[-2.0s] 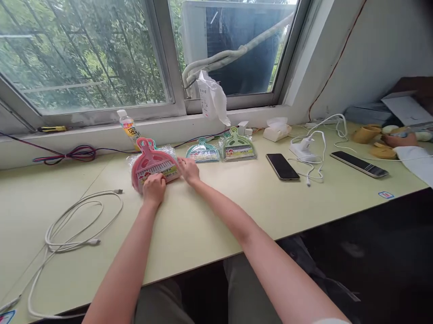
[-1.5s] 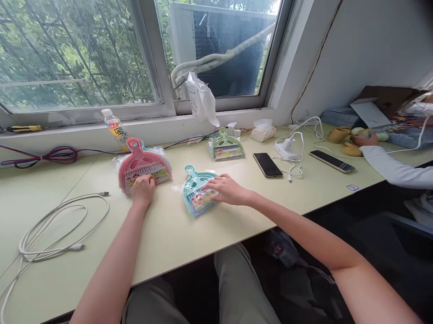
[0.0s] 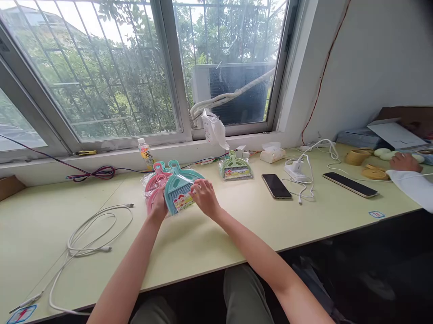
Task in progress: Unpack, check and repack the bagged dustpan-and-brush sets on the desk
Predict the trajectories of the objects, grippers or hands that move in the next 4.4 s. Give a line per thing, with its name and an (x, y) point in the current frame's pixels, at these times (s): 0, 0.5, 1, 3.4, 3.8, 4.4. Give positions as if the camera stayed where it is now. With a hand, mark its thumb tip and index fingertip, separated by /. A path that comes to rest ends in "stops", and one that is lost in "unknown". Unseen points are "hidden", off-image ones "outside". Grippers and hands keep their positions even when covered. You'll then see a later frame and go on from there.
teal dustpan: (181, 189) (179, 182) (182, 187) hidden (210, 221) (231, 224)
teal hand brush: (180, 186) (178, 180) (182, 186) (246, 201) (248, 206) (253, 201)
colourful paper label: (185, 200) (188, 190) (192, 193) hidden hidden hidden
clear plastic bag: (181, 191) (179, 182) (174, 180) (123, 195) stops
left hand: (168, 181)/(177, 182) (163, 186)/(171, 182) (143, 183)/(152, 176) unknown
right hand: (190, 193)/(190, 192) (193, 187)/(197, 186) (195, 187)/(199, 184) (240, 185)/(242, 185) (243, 191)/(245, 188) (240, 196)/(242, 193)

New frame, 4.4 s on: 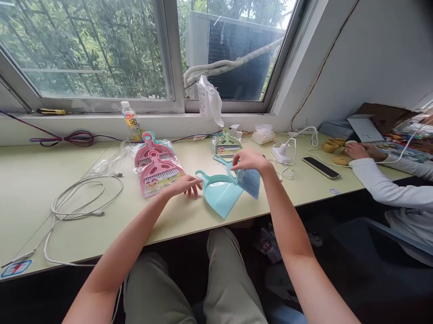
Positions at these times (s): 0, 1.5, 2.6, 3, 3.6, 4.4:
teal dustpan: (221, 194) (190, 172) (186, 158) (188, 160) (180, 158) (161, 151)
teal hand brush: (242, 176) (192, 166) (187, 159) (189, 161) (182, 159) (162, 151)
colourful paper label: hidden (229, 172) (229, 170) (231, 199) (285, 96) (173, 156)
left hand: (204, 180)/(200, 192) (188, 162)/(187, 152) (180, 161)/(173, 155) (182, 161)/(175, 155) (173, 159)/(166, 152) (165, 162)/(149, 152)
right hand: (231, 171)/(233, 169) (194, 155)/(192, 145) (225, 177)/(224, 171) (234, 223)/(230, 202) (288, 100)/(290, 95) (171, 163)/(164, 159)

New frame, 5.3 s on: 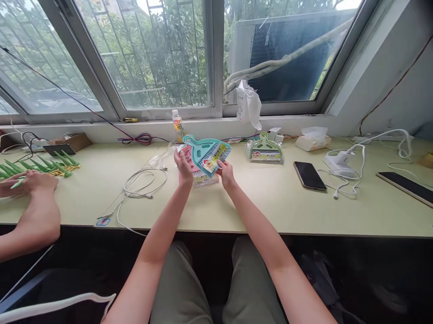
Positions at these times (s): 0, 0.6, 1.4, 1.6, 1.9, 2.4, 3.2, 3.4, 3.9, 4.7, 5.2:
teal dustpan: (208, 155) (213, 156) (216, 152) (210, 160) (210, 156) (215, 148) (208, 152) (209, 150) (205, 156) (218, 147) (213, 150)
teal hand brush: (208, 155) (213, 155) (215, 150) (209, 159) (209, 155) (215, 147) (208, 151) (209, 149) (205, 154) (218, 146) (212, 149)
clear plastic bag: (161, 158) (168, 149) (177, 151) (179, 145) (183, 139) (176, 146) (186, 141) (187, 143) (192, 144) (211, 140) (205, 143)

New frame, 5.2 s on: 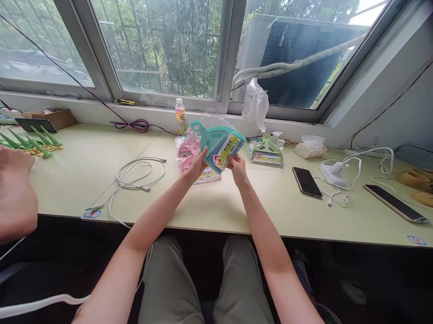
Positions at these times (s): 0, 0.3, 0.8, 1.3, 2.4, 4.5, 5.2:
teal dustpan: (221, 147) (226, 142) (226, 143) (215, 153) (206, 157) (231, 149) (224, 144)
teal hand brush: (220, 146) (226, 141) (225, 142) (215, 151) (206, 155) (232, 148) (225, 144)
colourful paper label: (227, 152) (233, 150) (230, 150) (220, 158) (213, 163) (233, 159) (231, 152)
clear plastic bag: (214, 138) (223, 134) (223, 137) (211, 148) (203, 155) (230, 147) (224, 144)
left hand: (209, 147)/(213, 145) (217, 150)/(220, 145) (218, 156)/(218, 152) (214, 157)/(212, 160) (208, 158)/(213, 149) unknown
right hand: (227, 153)/(226, 154) (231, 152)/(230, 153) (229, 152)/(228, 153) (221, 158)/(219, 160) (215, 164)/(213, 165) (234, 159)/(235, 159) (230, 153)/(229, 153)

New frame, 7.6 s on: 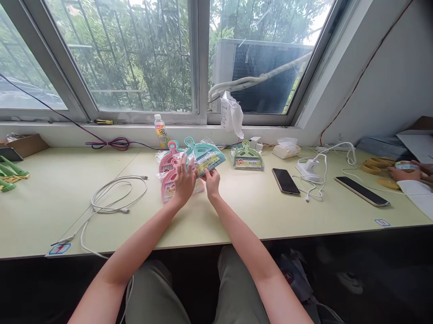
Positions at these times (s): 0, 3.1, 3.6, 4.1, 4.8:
teal dustpan: (204, 157) hidden hidden (195, 164) (199, 164)
teal hand brush: (204, 156) hidden hidden (194, 163) (198, 162)
colourful paper label: (208, 163) hidden hidden (195, 170) (200, 172)
clear plastic bag: (204, 157) hidden hidden (195, 164) (199, 164)
right hand: (204, 168)/(204, 168) (217, 165)/(213, 167) (219, 170)/(208, 158) (210, 163)/(207, 164) (215, 165)/(211, 161)

